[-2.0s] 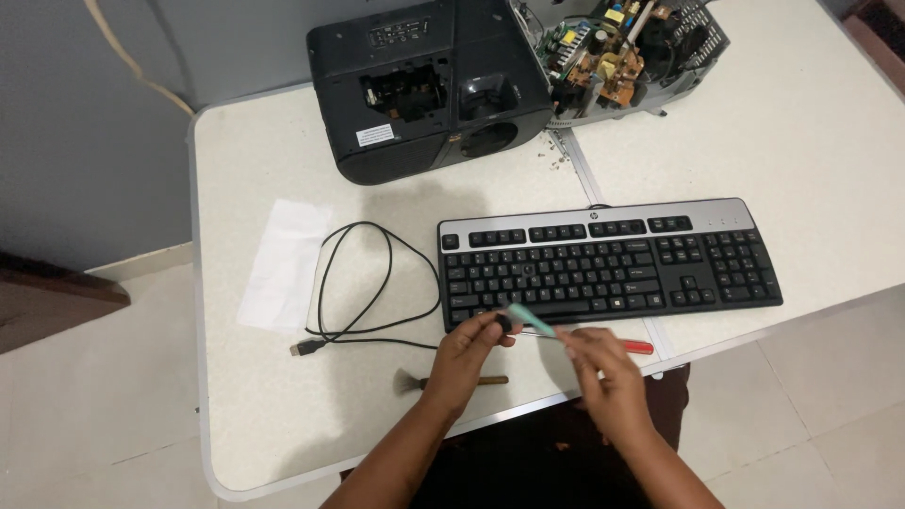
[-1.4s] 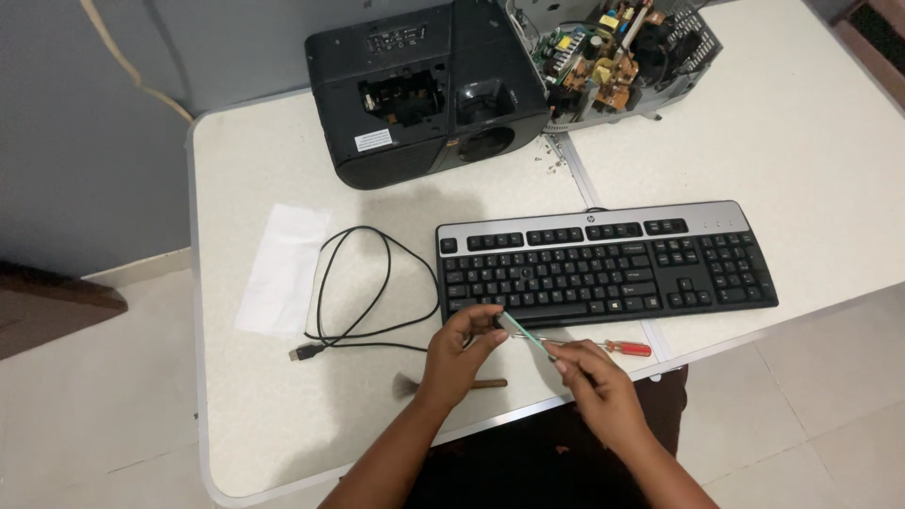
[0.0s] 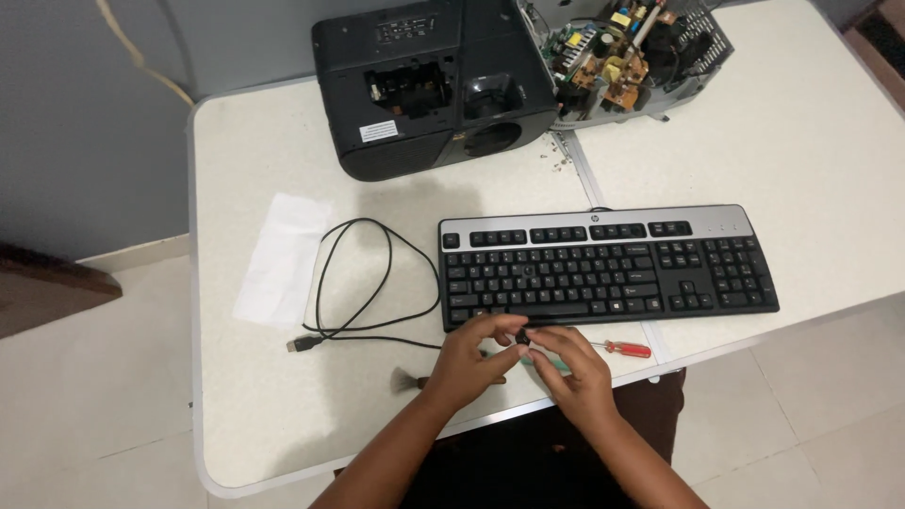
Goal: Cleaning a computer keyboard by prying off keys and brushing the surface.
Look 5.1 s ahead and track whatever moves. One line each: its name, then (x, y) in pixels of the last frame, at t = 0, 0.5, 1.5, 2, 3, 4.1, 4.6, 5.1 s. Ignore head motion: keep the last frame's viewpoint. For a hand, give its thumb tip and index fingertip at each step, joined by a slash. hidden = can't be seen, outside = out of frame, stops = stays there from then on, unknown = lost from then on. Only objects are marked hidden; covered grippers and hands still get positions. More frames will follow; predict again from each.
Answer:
red-handled screwdriver: (600, 345) (600, 345) (600, 345) (600, 345) (620, 344) (683, 291) (668, 241) (670, 265)
black keycap: (522, 336) (553, 291) (529, 266) (530, 269) (531, 270) hidden hidden hidden
left hand: (524, 350)/(526, 323) (489, 337)/(492, 313) (490, 343)/(494, 330) (489, 343)/(495, 330) (527, 301)/(530, 277) (546, 302)/(548, 281) stops
right hand: (532, 352)/(530, 335) (555, 305)/(554, 285) (531, 277)/(526, 259) (551, 299)/(531, 266) (562, 347)/(557, 332) (630, 305)/(612, 300) (607, 281)/(599, 281) (613, 288)/(600, 281)

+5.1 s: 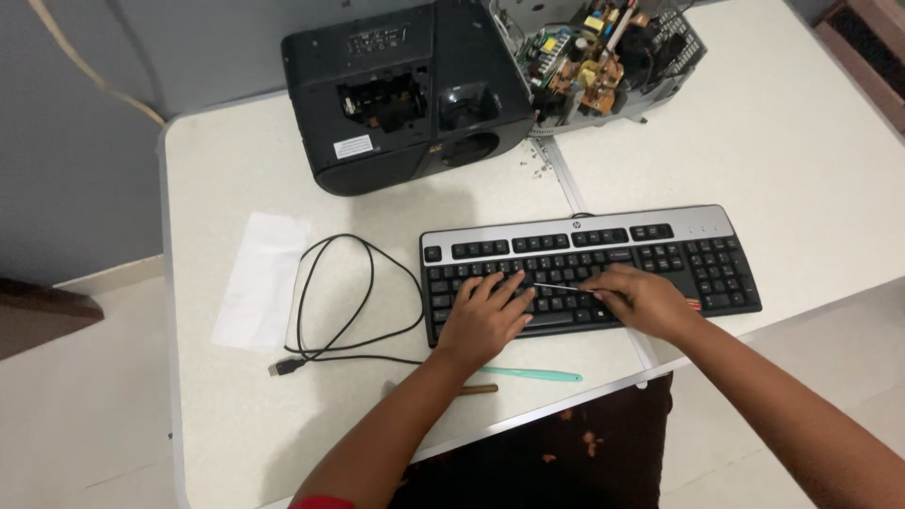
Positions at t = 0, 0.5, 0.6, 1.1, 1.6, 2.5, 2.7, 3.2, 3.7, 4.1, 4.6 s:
red-handled screwdriver: (636, 298) (641, 279) (642, 290) (590, 341) (589, 346) (611, 340) (643, 349) (661, 307) (665, 311) (656, 300) (653, 307)
black keycap: hidden hidden hidden hidden (529, 281) (390, 283) stops
left hand: (529, 316)/(530, 294) (530, 317)/(531, 294) (529, 314)/(531, 291) (529, 316)/(529, 293) (528, 283)/(526, 273) (390, 295)/(390, 267) (418, 288)/(416, 268) (544, 309)/(546, 291) stops
right hand: (597, 295)/(583, 289) (589, 286)/(577, 284) (587, 291)/(574, 285) (571, 333)/(557, 310) (570, 335)/(556, 314) (605, 337)/(586, 316) (621, 328)/(597, 313) (615, 301)/(602, 299) (621, 313)/(598, 303) (612, 298)/(593, 290) (606, 303)/(590, 296)

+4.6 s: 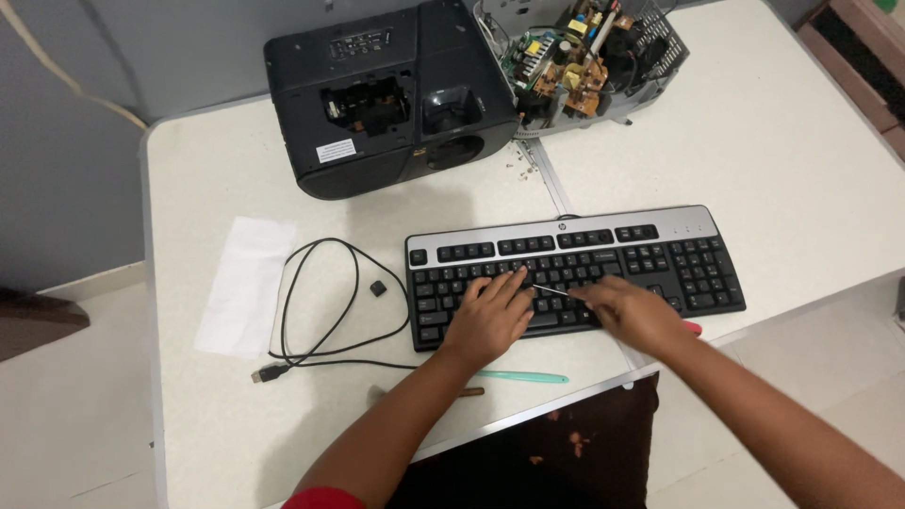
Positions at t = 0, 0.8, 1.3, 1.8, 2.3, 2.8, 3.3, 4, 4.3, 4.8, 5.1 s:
red-handled screwdriver: (628, 310) (619, 321) (622, 295) (588, 331) (586, 357) (582, 356) (583, 356) (611, 347) (653, 315) (651, 292) (640, 307)
black keycap: hidden hidden hidden hidden (535, 278) (426, 282) (389, 306) stops
left hand: (531, 312)/(531, 292) (530, 312)/(531, 293) (531, 312)/(530, 294) (530, 314)/(528, 295) (537, 290)/(530, 265) (434, 292)/(427, 270) (391, 316)/(386, 295) (537, 282)/(541, 267) stops
right hand: (590, 305)/(574, 299) (590, 317)/(576, 311) (579, 298)/(561, 290) (564, 319)/(550, 301) (577, 350)/(571, 323) (576, 355)/(572, 329) (577, 356)/(573, 328) (595, 342)/(579, 318) (611, 313)/(595, 305) (604, 292)/(592, 287) (605, 305)/(596, 295)

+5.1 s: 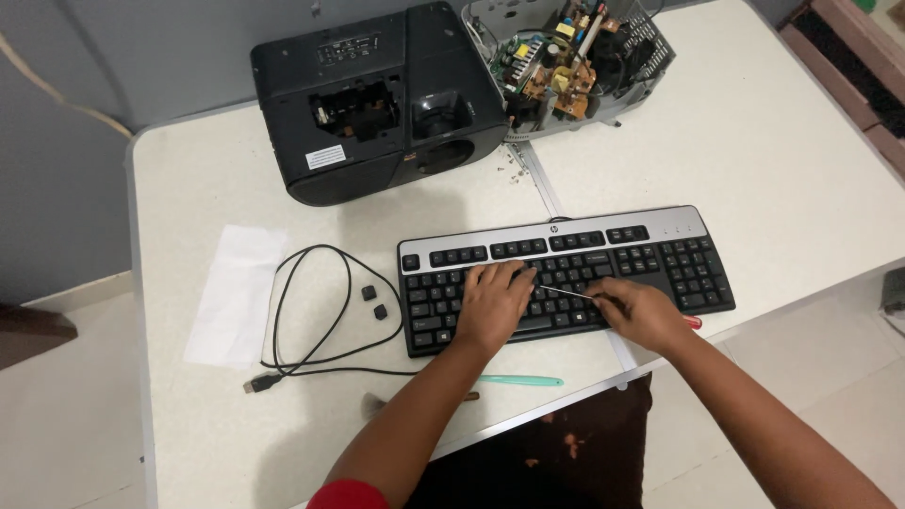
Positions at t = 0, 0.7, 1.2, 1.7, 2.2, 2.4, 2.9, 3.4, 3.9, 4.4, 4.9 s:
red-handled screwdriver: (631, 307) (628, 284) (628, 290) (625, 321) (625, 329) (636, 301) (599, 333) (547, 363) (568, 362) stops
wooden-handled brush: (470, 396) (470, 396) (470, 396) (470, 396) (470, 396) (470, 396) (470, 396) (470, 396) (470, 396) (426, 411) (434, 389)
black keycap: hidden hidden hidden hidden hidden hidden (525, 272) (426, 316) (352, 325) stops
left hand: (530, 288)/(532, 273) (531, 288)/(532, 272) (531, 287)/(531, 271) (533, 287)/(532, 271) (533, 287)/(532, 270) (532, 288)/(525, 269) (525, 280)/(527, 263) (440, 326)/(420, 314) (356, 335)/(348, 312) (392, 344)/(393, 325) (394, 342)/(394, 326)
right hand: (597, 305)/(588, 295) (581, 285)/(583, 286) (579, 288)/(575, 286) (589, 314)/(584, 310) (587, 317)/(580, 313) (590, 293)/(582, 287) (573, 315)/(568, 305) (522, 359)/(511, 347) (523, 379)/(510, 360) (467, 420)/(465, 403) (462, 389)/(454, 377)

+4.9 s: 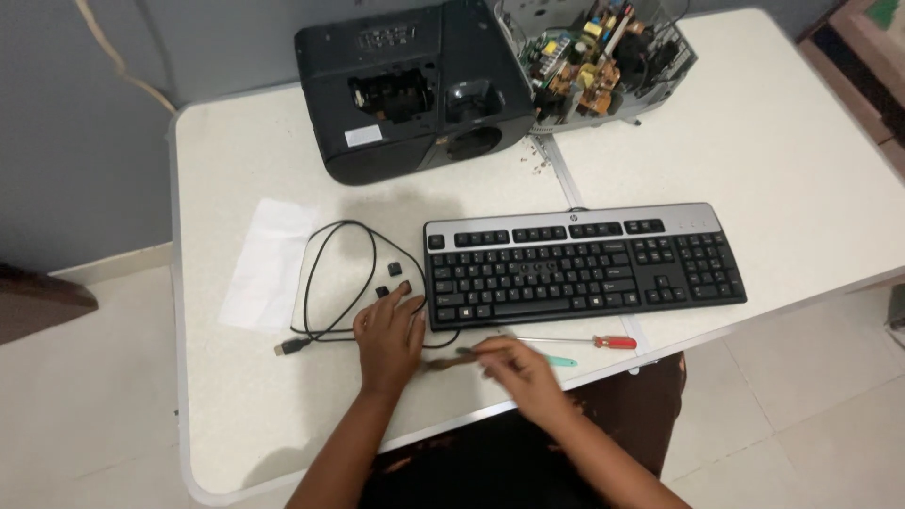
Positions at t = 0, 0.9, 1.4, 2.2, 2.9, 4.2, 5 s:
wooden-handled brush: (458, 359) (582, 250) (567, 252) (586, 244) (588, 244) (568, 253) (572, 257)
left hand: (420, 314)/(421, 299) (448, 320)/(426, 290) stops
right hand: (483, 361)/(476, 350) (575, 249)/(582, 249) (575, 240)/(573, 247) (585, 247)/(590, 245) (600, 236)/(601, 241) (599, 239)/(593, 246) (573, 261)/(578, 258)

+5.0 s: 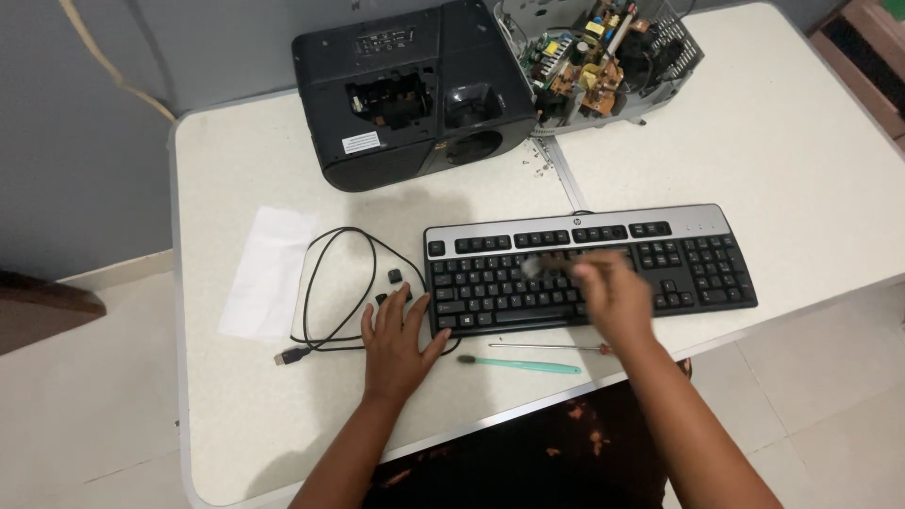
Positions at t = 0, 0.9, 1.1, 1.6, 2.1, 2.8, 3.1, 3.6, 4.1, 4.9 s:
wooden-handled brush: (574, 263) (580, 262) (580, 253) (593, 254) (588, 264) (591, 265) (580, 264) (458, 391) (439, 392) (437, 392)
left hand: (447, 329)/(426, 297) (450, 327)/(429, 295) (448, 327)/(427, 295) (449, 328)/(427, 296) (451, 329)/(428, 295) (448, 326)/(427, 297) (442, 323)/(425, 297) (381, 315)/(384, 294) (379, 313)/(373, 294) (391, 311)/(380, 284)
right hand: (575, 268)/(580, 264) (592, 252)/(593, 254) (610, 243)/(607, 244) (613, 245)/(611, 250) (611, 252)/(609, 259) (584, 268)/(590, 268) (597, 259)/(597, 265) (472, 405)/(467, 395) (460, 408)/(455, 391) (511, 377)/(509, 357)

